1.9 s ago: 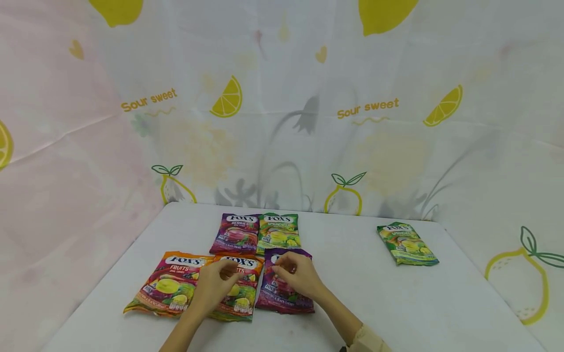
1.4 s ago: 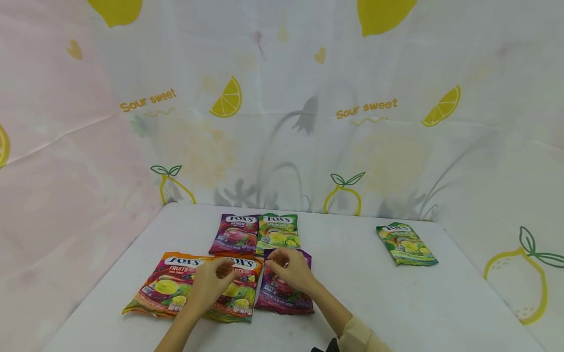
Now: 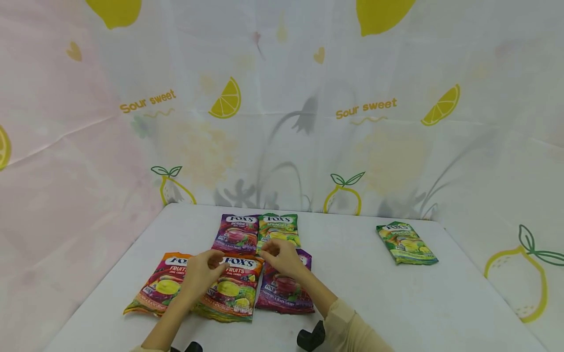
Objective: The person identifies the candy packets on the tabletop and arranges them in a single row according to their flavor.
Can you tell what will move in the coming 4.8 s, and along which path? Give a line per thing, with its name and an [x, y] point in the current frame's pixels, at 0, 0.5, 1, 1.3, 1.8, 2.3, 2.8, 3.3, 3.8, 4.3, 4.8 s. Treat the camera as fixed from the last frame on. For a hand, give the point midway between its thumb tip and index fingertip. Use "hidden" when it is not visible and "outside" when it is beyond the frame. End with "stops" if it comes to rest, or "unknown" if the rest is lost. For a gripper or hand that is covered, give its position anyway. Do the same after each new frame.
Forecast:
left hand: [222, 262] [220, 259] [218, 255] [216, 253] [214, 249] [212, 246] [210, 245] [210, 250] stops
right hand: [255, 254] [255, 250] [251, 246] [250, 245] [249, 243] [248, 243] [243, 243] [243, 244] [244, 249] [246, 252] [247, 244]

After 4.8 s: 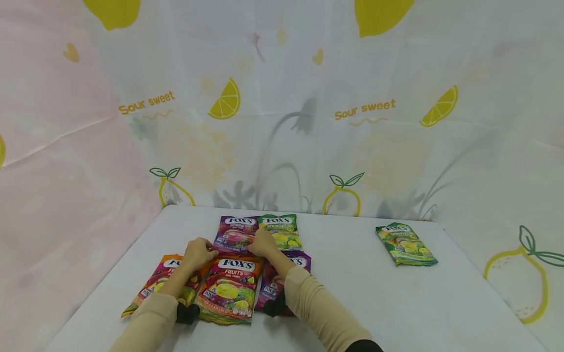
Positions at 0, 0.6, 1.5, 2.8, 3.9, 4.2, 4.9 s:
purple Fox's berries candy packet: [235, 236] [236, 236] [232, 224] [238, 228] [248, 233] [253, 234] [264, 236]
left hand: [208, 252] [211, 248] [210, 238] [218, 246] [228, 252] [232, 253] [243, 253]
right hand: [246, 246] [246, 241] [242, 229] [251, 233] [262, 239] [267, 241] [280, 244]

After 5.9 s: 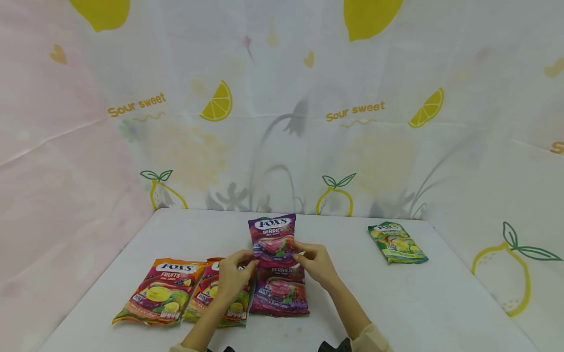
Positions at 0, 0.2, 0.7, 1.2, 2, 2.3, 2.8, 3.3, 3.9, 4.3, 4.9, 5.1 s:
purple Fox's berries candy packet: [274, 240] [276, 240] [282, 241] [289, 244] [298, 250] [302, 251] [306, 253] [311, 256] [317, 261] [321, 265] [327, 271] [327, 274]
left hand: [252, 259] [255, 260] [261, 260] [267, 262] [279, 265] [281, 267] [286, 269] [291, 272] [297, 276] [301, 279] [306, 285] [307, 289]
right hand: [288, 249] [291, 251] [297, 253] [303, 255] [314, 259] [317, 260] [322, 263] [327, 265] [333, 273] [337, 276] [343, 282] [345, 285]

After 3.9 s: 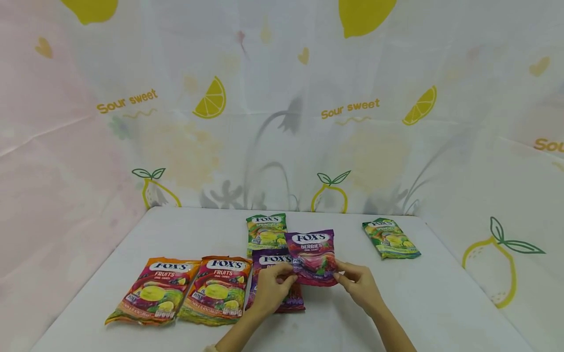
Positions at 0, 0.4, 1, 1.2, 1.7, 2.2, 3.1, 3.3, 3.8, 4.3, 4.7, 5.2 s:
purple Fox's berries candy packet: [313, 258] [317, 262] [322, 267] [323, 270] [323, 276] [324, 282] stops
left hand: [293, 274] [297, 276] [302, 282] [303, 286] [303, 292] [302, 298] [305, 299] [305, 302] [300, 306] stops
right hand: [328, 269] [332, 273] [338, 279] [340, 281] [340, 288] [341, 296] [344, 310] [345, 311] [347, 314] stops

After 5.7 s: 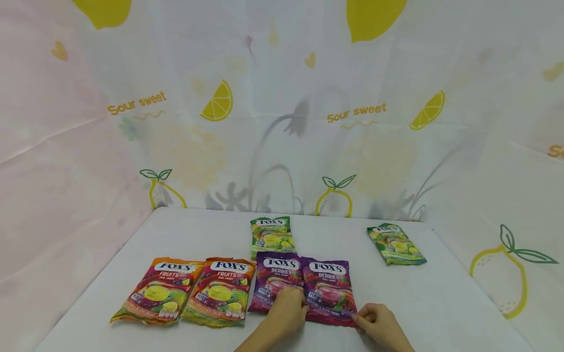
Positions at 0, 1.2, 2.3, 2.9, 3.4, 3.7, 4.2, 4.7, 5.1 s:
left hand: [304, 311] [268, 260] [252, 248] [249, 254] [247, 238] [246, 241] [249, 238] [253, 239] [254, 240]
right hand: [351, 323] [317, 257] [294, 242] [286, 246] [283, 233] [282, 236] [283, 234] [287, 235] [289, 237]

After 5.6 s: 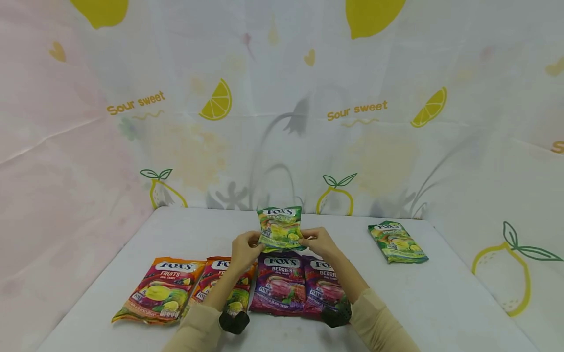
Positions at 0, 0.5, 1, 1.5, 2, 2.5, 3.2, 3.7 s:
green Fox's candy packet: [280, 230] [284, 232] [289, 237] [300, 241] [310, 244] [320, 246] [338, 255] [348, 261]
left hand: [258, 241] [261, 245] [267, 250] [279, 255] [289, 257] [299, 260] [316, 268] [328, 274]
right hand: [294, 238] [298, 241] [304, 246] [315, 252] [326, 255] [336, 260] [355, 270] [368, 277]

